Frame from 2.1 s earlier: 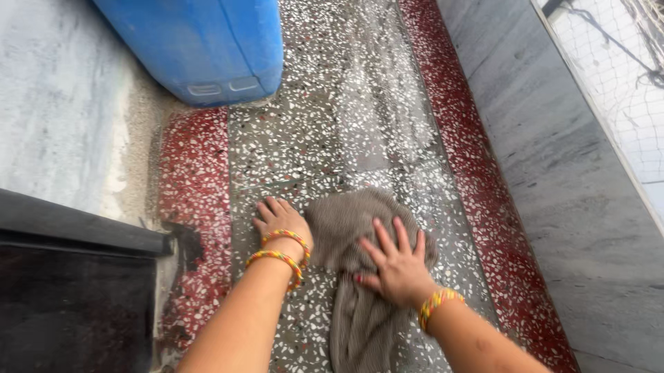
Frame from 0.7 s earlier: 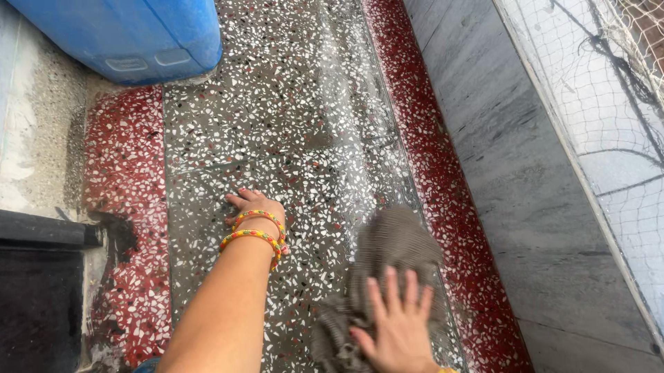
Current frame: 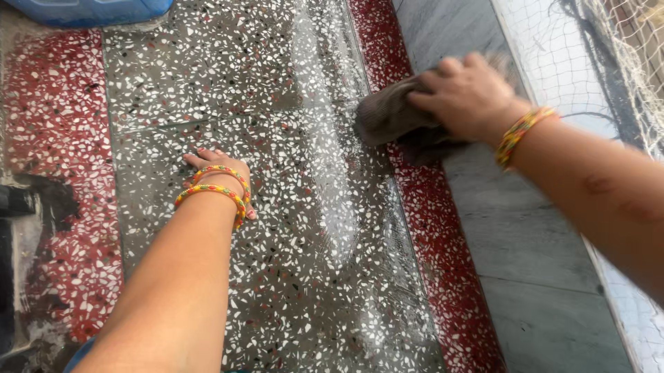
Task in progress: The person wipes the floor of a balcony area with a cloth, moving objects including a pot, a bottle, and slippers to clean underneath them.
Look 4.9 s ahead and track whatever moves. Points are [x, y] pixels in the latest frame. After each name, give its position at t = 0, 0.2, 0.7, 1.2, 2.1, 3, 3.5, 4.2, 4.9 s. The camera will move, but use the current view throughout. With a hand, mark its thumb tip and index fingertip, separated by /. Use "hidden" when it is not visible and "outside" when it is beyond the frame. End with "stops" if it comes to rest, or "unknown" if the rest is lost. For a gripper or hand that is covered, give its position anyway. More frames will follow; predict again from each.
grey-brown cleaning cloth: [415, 116] [450, 108] [469, 264] [441, 101] [492, 322] [408, 161] [404, 157] [319, 193] [270, 229]
left hand: [254, 219]/[216, 154] [252, 211]/[214, 145] [286, 195]/[270, 133] [314, 211]/[305, 145] [312, 211]/[281, 143] [301, 215]/[268, 143] [290, 312]/[255, 256] [227, 325]/[224, 290] outside
right hand: [442, 113]/[416, 97] [469, 140]/[456, 114] [506, 294]/[484, 273] [466, 116]/[456, 94] [493, 276]/[487, 276] [382, 183]/[394, 152] [379, 183]/[387, 151] [300, 238]/[294, 199] [279, 247]/[267, 210]

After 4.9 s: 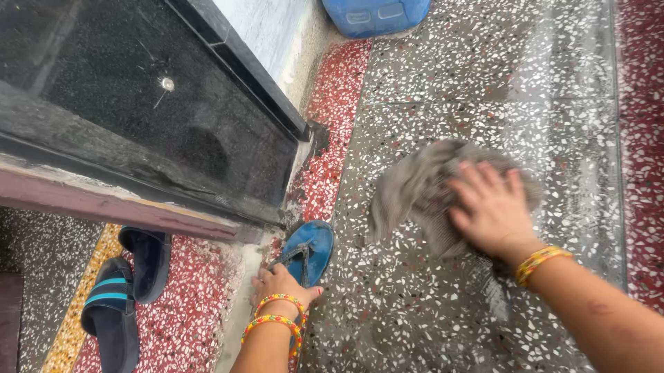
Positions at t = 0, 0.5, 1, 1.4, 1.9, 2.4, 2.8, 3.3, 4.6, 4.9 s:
grey-brown cleaning cloth: [451, 195] [491, 146] [330, 233] [295, 364] [404, 214] [354, 346] [369, 355] [372, 324] [462, 290] [438, 255]
blue flip-flop: [299, 271] [309, 275] [278, 276] [282, 263] [292, 249] [308, 245] [310, 236] [316, 218] [308, 223] [308, 223]
left hand: [320, 289]/[276, 269] [321, 288]/[288, 263] [279, 284]/[260, 271] [289, 273]/[264, 260] [299, 263]/[279, 248] [322, 254]/[302, 238] [328, 246]/[303, 221] [339, 228]/[317, 201] [382, 270]/[370, 208] [390, 248]/[375, 195]
right hand: [455, 211]/[454, 179] [470, 160]/[491, 128] [308, 285]/[302, 248] outside [404, 244]/[399, 204] outside/[346, 367] [400, 267]/[392, 264] [352, 316]/[358, 273] [449, 264]/[475, 229] [425, 216]/[433, 177]

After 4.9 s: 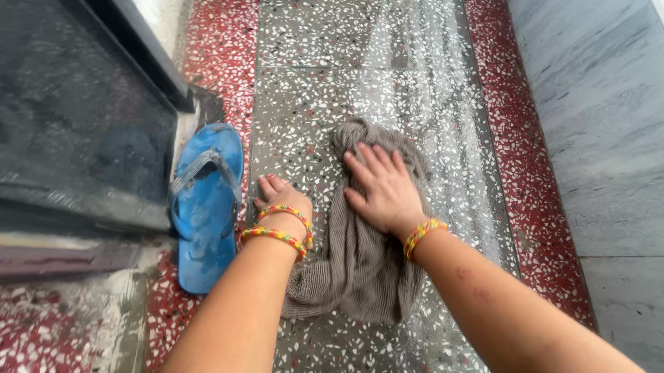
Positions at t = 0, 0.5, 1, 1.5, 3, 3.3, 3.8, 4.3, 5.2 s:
grey-brown cleaning cloth: [363, 228] [450, 231] [375, 321] [451, 296] [449, 333] [510, 357] outside [581, 301] outside
left hand: [307, 234]/[282, 181] [310, 238]/[297, 188] [326, 240]/[295, 175] [314, 239]/[296, 180] [373, 283]/[343, 237] [381, 291]/[339, 240] [383, 319]/[354, 244] [380, 318]/[344, 244] [362, 322]/[339, 250]
right hand: [346, 190]/[348, 150] [470, 208]/[508, 191] [350, 357]/[356, 313] [474, 260]/[504, 233] [449, 298]/[458, 258] [545, 346]/[577, 318] outside/[461, 356] [653, 290]/[623, 266] [585, 338]/[568, 309]

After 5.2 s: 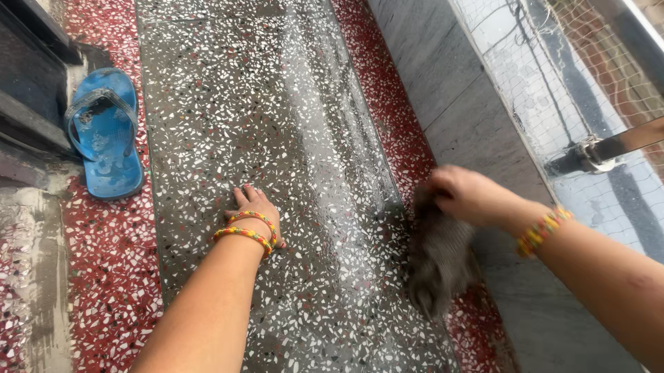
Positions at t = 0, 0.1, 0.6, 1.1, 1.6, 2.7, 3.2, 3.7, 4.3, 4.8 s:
grey-brown cleaning cloth: [439, 249] [413, 217] [403, 186] [290, 211] [292, 225] [200, 362] outside [108, 301] outside [171, 280]
left hand: [284, 246]/[255, 191] [282, 248]/[255, 194] [278, 248]/[250, 193] [260, 222]/[237, 193] outside outside outside outside outside outside
right hand: [440, 203]/[428, 188] [418, 175]/[414, 154] [385, 173]/[398, 142] [279, 251]/[266, 211] [273, 252]/[258, 217] outside outside [72, 344]/[56, 296] outside [146, 281]/[128, 247]

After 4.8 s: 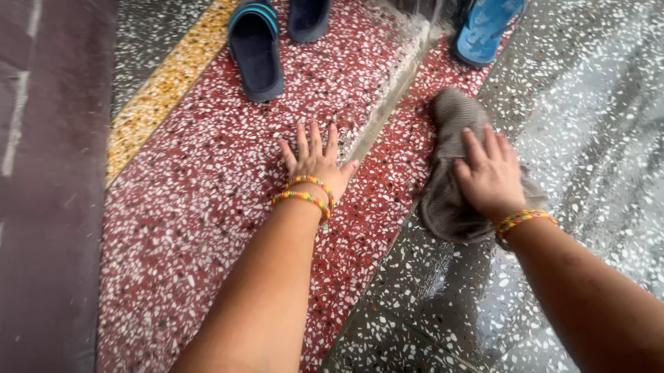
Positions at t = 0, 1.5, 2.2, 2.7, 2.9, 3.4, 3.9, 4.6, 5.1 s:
grey-brown cleaning cloth: [469, 176] outside [558, 236] outside outside outside [567, 361] outside outside
left hand: [355, 162]/[331, 123] [477, 218]/[438, 174] [487, 225]/[448, 182] [490, 254]/[456, 181] [495, 259]/[461, 185] [497, 263]/[464, 188] [486, 235]/[456, 170] [470, 286]/[464, 206] [464, 292]/[454, 215]
right hand: [454, 163]/[462, 130] outside [545, 231]/[572, 200] outside outside outside [527, 341]/[582, 334] outside outside

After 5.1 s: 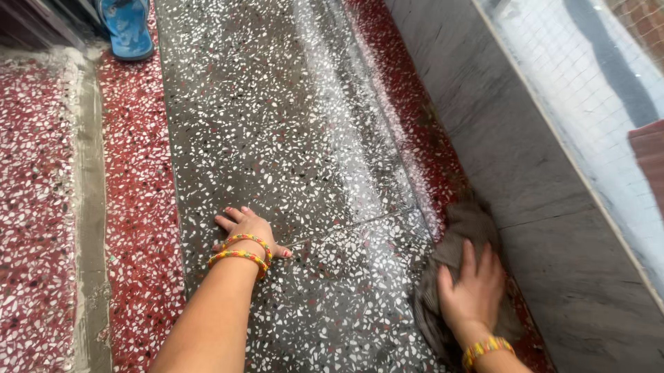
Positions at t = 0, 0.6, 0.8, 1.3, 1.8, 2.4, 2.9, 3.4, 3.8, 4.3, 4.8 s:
grey-brown cleaning cloth: [462, 280] [324, 225] [323, 223] [321, 213] [313, 211] [315, 206] [254, 311] outside outside [179, 275] [222, 296]
left hand: [291, 255]/[241, 209] [282, 261]/[243, 213] [257, 279]/[212, 242] [240, 344]/[177, 292] [231, 339]/[172, 284] [239, 330]/[178, 275] [195, 312]/[166, 280] outside/[164, 360] outside/[181, 344] [109, 355]/[114, 298] [80, 313]/[59, 305]
right hand: [443, 270]/[470, 242] [309, 244]/[301, 206] [305, 236]/[299, 199] [302, 230]/[294, 194] [297, 226]/[290, 192] [301, 217]/[293, 184] [254, 361]/[226, 321] outside [170, 360]/[177, 353] [234, 49]/[243, 46] [206, 243]/[205, 224]

